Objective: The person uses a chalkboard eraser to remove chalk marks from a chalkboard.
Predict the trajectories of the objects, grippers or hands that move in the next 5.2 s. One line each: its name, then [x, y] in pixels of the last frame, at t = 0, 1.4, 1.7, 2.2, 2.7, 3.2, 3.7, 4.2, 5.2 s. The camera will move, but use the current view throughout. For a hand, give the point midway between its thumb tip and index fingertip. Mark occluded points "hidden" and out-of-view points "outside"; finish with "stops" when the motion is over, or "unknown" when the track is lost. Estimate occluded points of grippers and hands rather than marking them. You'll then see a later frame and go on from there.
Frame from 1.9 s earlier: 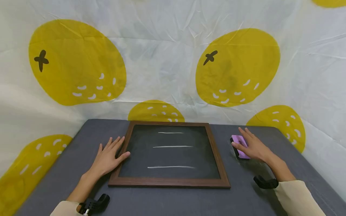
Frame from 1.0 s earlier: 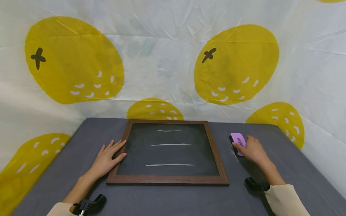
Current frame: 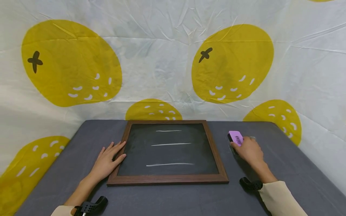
purple chalkboard eraser: [237, 140] [213, 128] [204, 127] [198, 127] [193, 127] [189, 127] [184, 127] [179, 127] [166, 129]
right hand: [242, 143] [218, 130] [210, 129] [203, 129] [198, 129] [194, 129] [190, 130] [184, 131] [170, 130]

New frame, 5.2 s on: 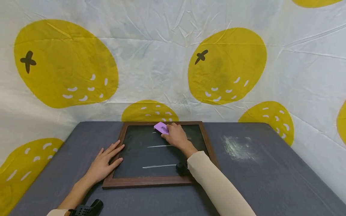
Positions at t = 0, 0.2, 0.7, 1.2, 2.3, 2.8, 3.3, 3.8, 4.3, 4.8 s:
purple chalkboard eraser: [162, 130] [160, 130] [160, 131] [172, 130] [184, 129] [174, 128] [162, 129] [156, 132] [168, 132] [182, 132]
right hand: [167, 131] [165, 131] [165, 132] [177, 131] [189, 135] [179, 135] [167, 133] [162, 134] [173, 134] [187, 134]

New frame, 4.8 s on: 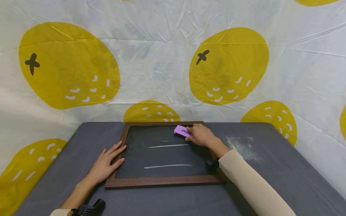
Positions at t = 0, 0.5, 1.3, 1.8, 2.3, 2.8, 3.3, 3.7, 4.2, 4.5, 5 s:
purple chalkboard eraser: [183, 132] [189, 136] [180, 136] [169, 137] [158, 138] [152, 140] [151, 143] [157, 142] [177, 136] [185, 135] [190, 136]
right hand: [189, 134] [195, 139] [185, 140] [175, 142] [164, 143] [159, 144] [158, 144] [165, 144] [184, 138] [193, 139] [195, 144]

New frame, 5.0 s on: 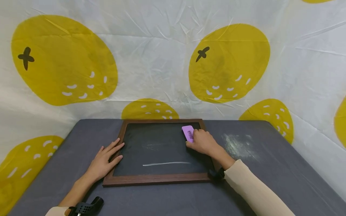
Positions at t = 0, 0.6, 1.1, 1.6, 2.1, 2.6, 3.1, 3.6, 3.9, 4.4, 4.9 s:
purple chalkboard eraser: [189, 134] [175, 136] [162, 136] [151, 138] [148, 143] [150, 146] [174, 145] [188, 149] [189, 150] [187, 152] [175, 153]
right hand: [195, 142] [180, 143] [167, 144] [158, 143] [155, 144] [158, 147] [180, 147] [193, 150] [193, 152] [190, 154] [178, 155]

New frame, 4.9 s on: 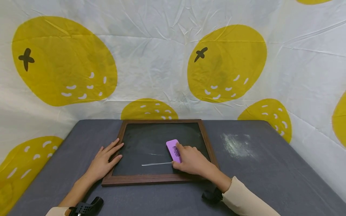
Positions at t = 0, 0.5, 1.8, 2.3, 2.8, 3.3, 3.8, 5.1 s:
purple chalkboard eraser: [175, 152] [161, 151] [135, 155] [143, 159] [168, 154] [190, 148] [191, 150] [158, 154]
right hand: [177, 154] [163, 154] [138, 158] [148, 163] [173, 158] [194, 152] [192, 154] [157, 159]

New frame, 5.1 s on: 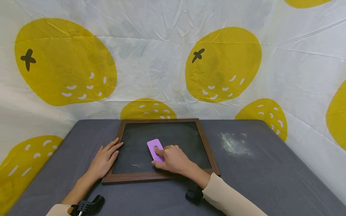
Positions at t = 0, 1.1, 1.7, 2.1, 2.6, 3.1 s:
purple chalkboard eraser: [157, 152] [138, 160] [138, 163] [142, 164] [168, 161] [208, 133]
right hand: [156, 157] [141, 165] [144, 167] [149, 168] [177, 162] [215, 138]

